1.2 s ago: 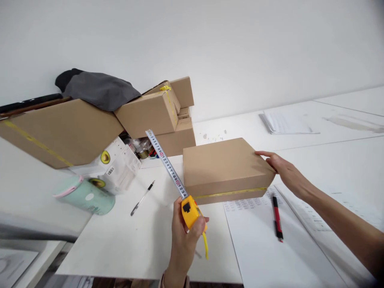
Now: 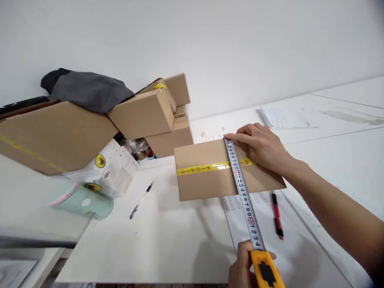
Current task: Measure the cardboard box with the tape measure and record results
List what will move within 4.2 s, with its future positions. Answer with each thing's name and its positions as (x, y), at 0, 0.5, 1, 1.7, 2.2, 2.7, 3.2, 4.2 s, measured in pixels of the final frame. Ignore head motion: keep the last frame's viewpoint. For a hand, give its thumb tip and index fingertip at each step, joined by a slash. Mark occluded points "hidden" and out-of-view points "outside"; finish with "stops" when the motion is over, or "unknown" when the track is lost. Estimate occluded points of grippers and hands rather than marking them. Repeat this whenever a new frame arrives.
cardboard box with yellow tape stripe: (227, 166) (225, 170) (217, 183) (215, 169) stops
yellow tape measure: (265, 270) (271, 281) outside outside outside (229, 237) (200, 168) (197, 170)
red and black pen: (277, 214) (277, 214) (277, 214) (277, 214) (277, 214) (280, 208) (283, 219) (281, 191)
left hand: (264, 256)/(265, 256) outside/(265, 256) outside/(262, 259) outside/(259, 250) outside/(243, 235) (243, 244)/(215, 202) (211, 172)/(203, 153) (266, 238)/(261, 214)
right hand: (246, 140)/(225, 137) (244, 139)/(226, 137) (239, 171)/(243, 161) (293, 162)/(273, 174) (272, 205)/(274, 204) (293, 210)/(282, 202) (282, 217)/(281, 218) (260, 194)/(268, 200)

